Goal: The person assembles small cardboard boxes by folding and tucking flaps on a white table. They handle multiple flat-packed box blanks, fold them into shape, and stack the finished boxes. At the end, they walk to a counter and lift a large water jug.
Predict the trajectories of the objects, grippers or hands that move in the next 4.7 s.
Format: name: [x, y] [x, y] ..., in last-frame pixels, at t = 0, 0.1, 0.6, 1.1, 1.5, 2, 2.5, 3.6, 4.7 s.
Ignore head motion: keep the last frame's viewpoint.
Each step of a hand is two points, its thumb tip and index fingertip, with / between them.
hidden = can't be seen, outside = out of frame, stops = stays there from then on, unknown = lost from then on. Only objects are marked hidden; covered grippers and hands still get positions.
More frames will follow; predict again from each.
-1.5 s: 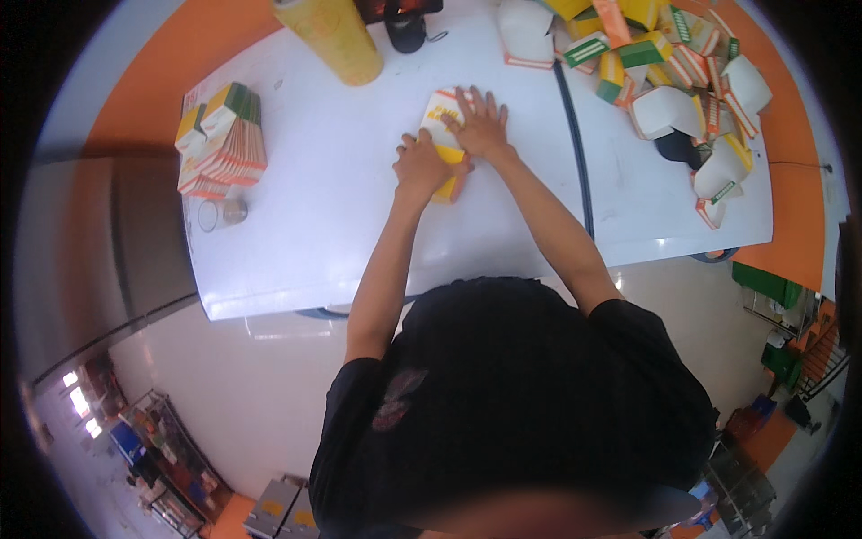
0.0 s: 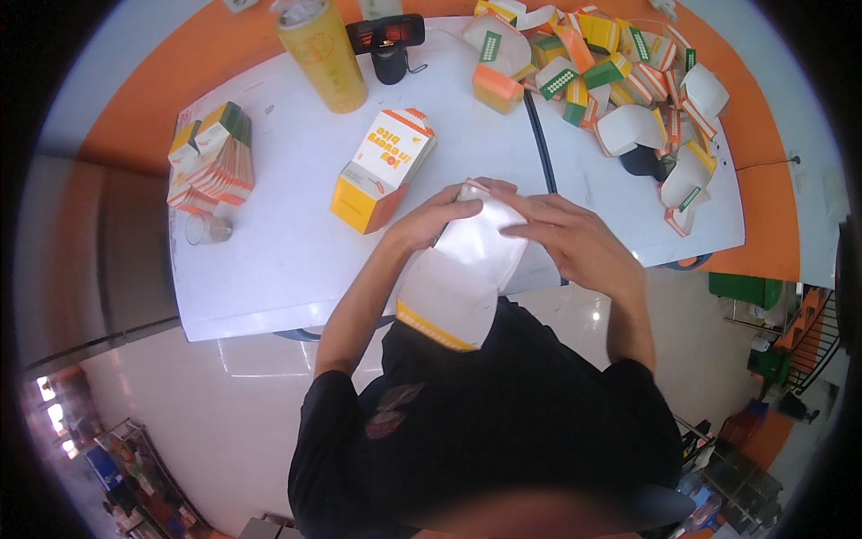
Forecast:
nested stack of printed cardboard boxes: [381, 171] [381, 171] [381, 171] [381, 171] [381, 171] [381, 171] [381, 171] [403, 168] [381, 161]
printed cardboard clamshell box: [461, 265] [462, 253] [480, 261] [471, 265] [484, 272] [459, 246] [470, 242] [406, 157] [375, 161]
printed cardboard clamshell box: [498, 61] [498, 61] [498, 61] [498, 61] [498, 61] [498, 61] [498, 61] [498, 61] [511, 220]
left hand: [478, 197]/[493, 186] [472, 187]/[483, 171] [454, 180]/[469, 183] [436, 201]/[435, 193] [460, 222]/[459, 236] [432, 251]/[440, 244] [495, 302]/[448, 225] [421, 199]/[397, 162] [490, 209]/[476, 173]
right hand: [541, 240]/[512, 228] [533, 212]/[518, 174] [520, 175]/[491, 187] [492, 195]/[487, 213] [529, 202]/[512, 213] [492, 217]/[481, 225] [472, 202]/[447, 203] [416, 147]/[420, 119] [539, 250]/[521, 230]

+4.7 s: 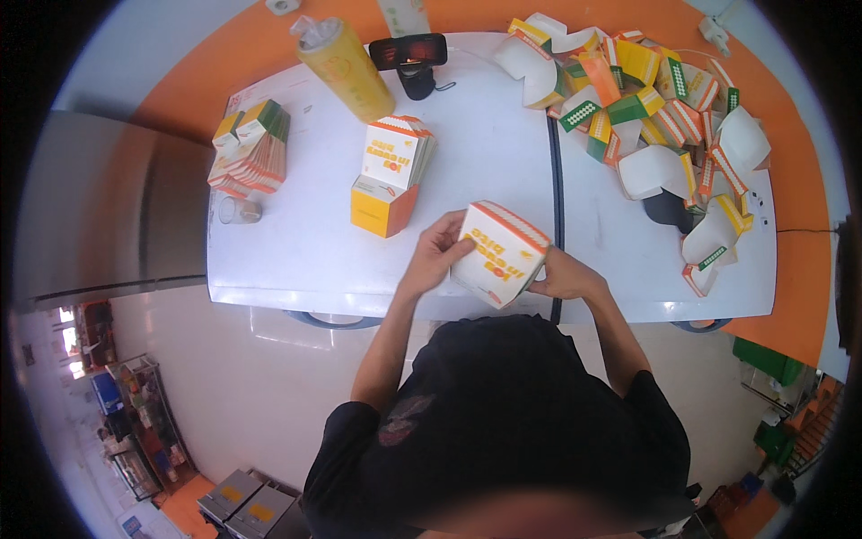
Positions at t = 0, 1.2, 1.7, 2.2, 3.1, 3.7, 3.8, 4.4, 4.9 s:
nested stack of printed cardboard boxes: [391, 178] [391, 178] [391, 178] [391, 178] [399, 176] [416, 167] [418, 172] [451, 207] [459, 226]
printed cardboard clamshell box: [500, 253] [508, 269] [501, 238] [472, 191] [398, 168] [416, 159] [419, 165] [454, 201] [460, 220]
left hand: [472, 242]/[469, 204] [482, 268]/[486, 258] [478, 271]/[483, 265] [419, 234]/[403, 196] [413, 221]/[356, 189] [427, 195]/[385, 154] [435, 196]/[397, 153] [456, 243]/[431, 184] [462, 257]/[433, 202]
right hand: [525, 287]/[511, 264] [521, 242]/[517, 237] [517, 260]/[510, 252] [487, 198]/[478, 188] [412, 172]/[416, 166] [433, 161]/[449, 110] [434, 170]/[445, 120] [466, 185]/[475, 169] [469, 195]/[479, 181]

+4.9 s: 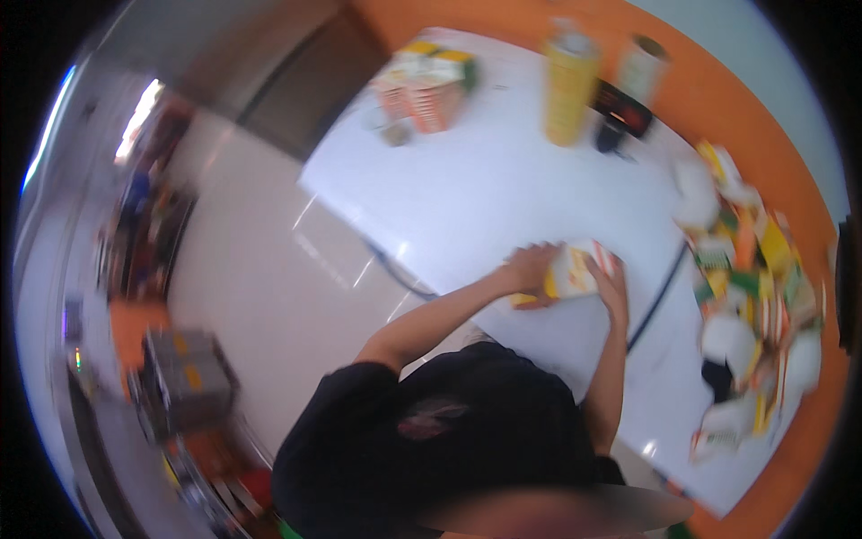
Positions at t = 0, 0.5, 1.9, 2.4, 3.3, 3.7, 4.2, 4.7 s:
nested stack of printed cardboard boxes: [563, 275] [555, 277] [561, 282] [545, 283] [549, 280] [544, 284] [552, 282] [552, 284]
printed cardboard clamshell box: [566, 271] [559, 274] [546, 282] [542, 277] [553, 276] stops
left hand: [550, 302]/[558, 241] [549, 306]/[547, 245] [550, 277]/[556, 242] [555, 244]/[550, 253] [564, 302]/[558, 264] [562, 289]/[557, 266] [561, 302]/[562, 259] [538, 316]/[541, 273]
right hand: [588, 257]/[600, 251] [583, 230]/[596, 256] [549, 281]/[570, 251] [555, 272]/[570, 254] [581, 262]/[591, 251] [571, 247]/[590, 233] [578, 237]/[594, 223] [578, 234]/[597, 222]

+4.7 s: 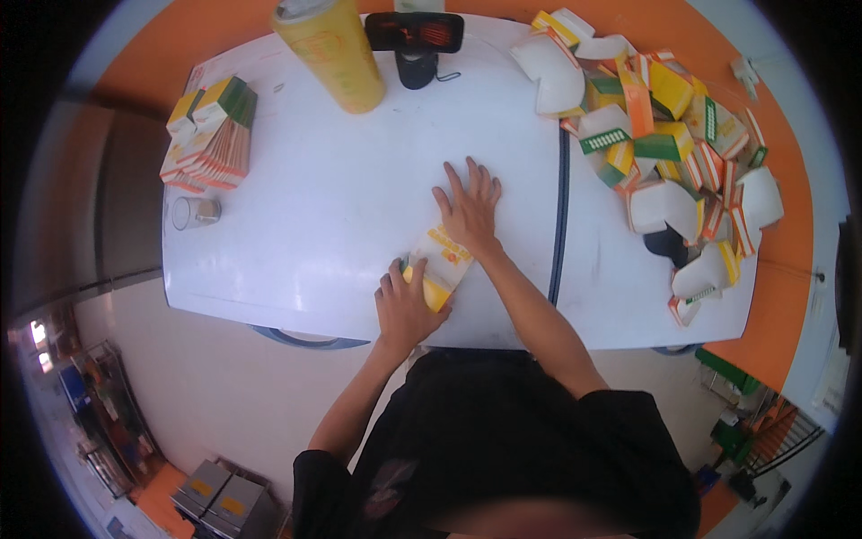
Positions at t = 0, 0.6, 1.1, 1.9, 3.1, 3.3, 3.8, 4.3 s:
nested stack of printed cardboard boxes: [440, 260] [397, 190] [377, 170] [363, 170] [363, 170] [363, 170] [363, 170] [370, 169]
printed cardboard clamshell box: [440, 256] [397, 186] [374, 166] [351, 164] stops
printed cardboard clamshell box: [550, 73] [548, 71] [535, 150] [489, 318] [488, 349] [494, 332] [490, 315] [510, 235]
left hand: [446, 300]/[422, 259] [394, 240]/[375, 174] [365, 207]/[336, 167] [470, 282]/[452, 235] [464, 322]/[466, 306] [470, 335]/[469, 321] [469, 320]/[469, 310] [348, 166]/[317, 135]
right hand: [439, 190]/[452, 164] [560, 94]/[571, 83] [579, 182]/[566, 157] [523, 302]/[524, 254] [511, 316]/[510, 304] [522, 301]/[521, 288] [516, 301]/[510, 277] [525, 234]/[516, 212]

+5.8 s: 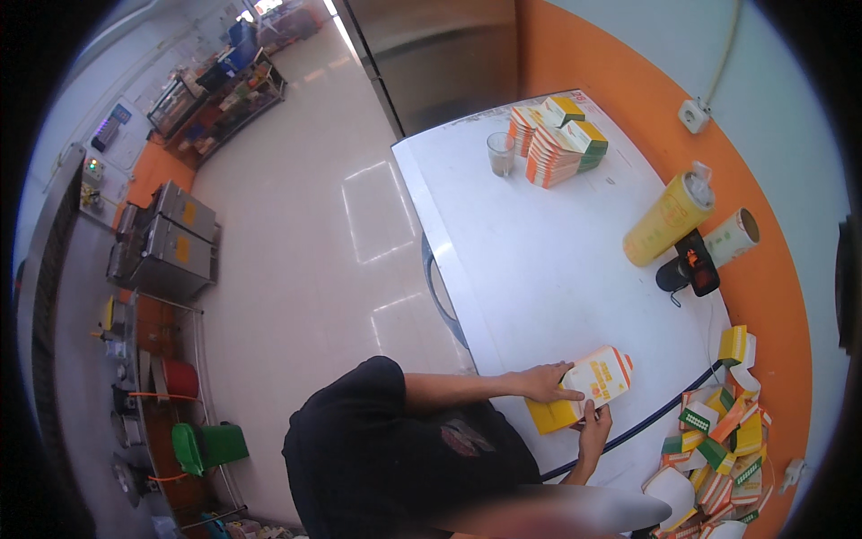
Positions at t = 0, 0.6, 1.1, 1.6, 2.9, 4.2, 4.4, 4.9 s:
nested stack of printed cardboard boxes: [579, 392] [580, 390] [577, 385] [590, 349] [600, 305] stops
printed cardboard clamshell box: [579, 387] [582, 386] [581, 382] [592, 346] [600, 297] stops
printed cardboard clamshell box: [698, 415] [698, 415] [698, 415] hidden [608, 367] [559, 420] [566, 422] [590, 423]
left hand: [580, 400]/[572, 362] [578, 386]/[567, 364] [585, 378]/[588, 345] [573, 373]/[587, 356] [582, 354]/[589, 330] [616, 380]/[603, 390] [613, 392]/[597, 398] [599, 414]/[590, 413]
right hand: [592, 400]/[587, 402] [589, 398]/[587, 402] [582, 391]/[584, 404] [623, 384]/[635, 384] [595, 422]/[601, 419] [623, 409]/[606, 400] [636, 416]/[627, 399] [656, 424]/[644, 405]

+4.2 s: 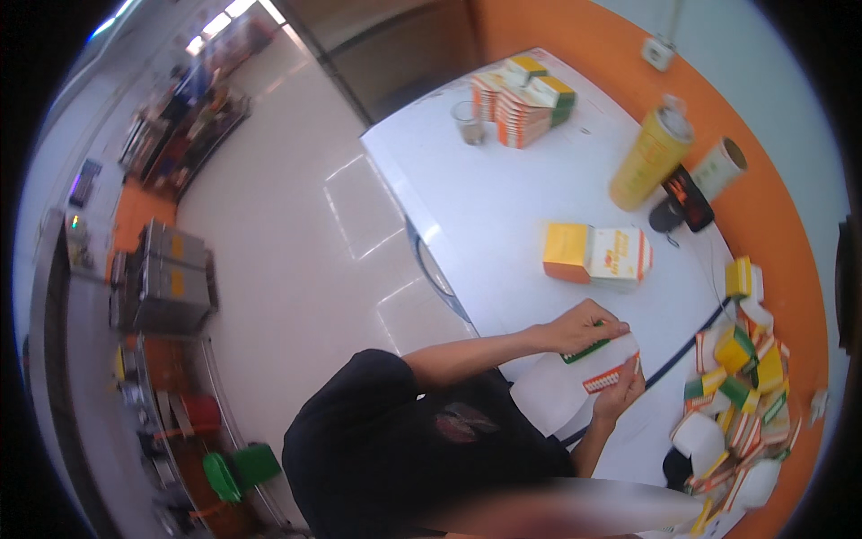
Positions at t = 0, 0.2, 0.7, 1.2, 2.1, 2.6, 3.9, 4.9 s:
nested stack of printed cardboard boxes: [595, 256] [595, 256] [595, 256] [595, 256] [619, 269] [620, 262] [603, 301] [583, 258]
printed cardboard clamshell box: [572, 380] [580, 381] [605, 378] [620, 390] [622, 261] [624, 258] [605, 297] [594, 256]
left hand: [623, 330]/[612, 343] [622, 344]/[607, 352] [611, 368]/[603, 368] [595, 411]/[610, 388] [584, 291]/[610, 232] [596, 286]/[607, 223] [578, 322]/[598, 267] [562, 263]/[581, 209]
right hand: [636, 359]/[617, 353] [651, 365]/[638, 348] [672, 370]/[657, 352] [677, 381]/[653, 366] [656, 284]/[669, 262] [635, 274]/[661, 260] [627, 292]/[655, 282] [680, 340]/[692, 334]

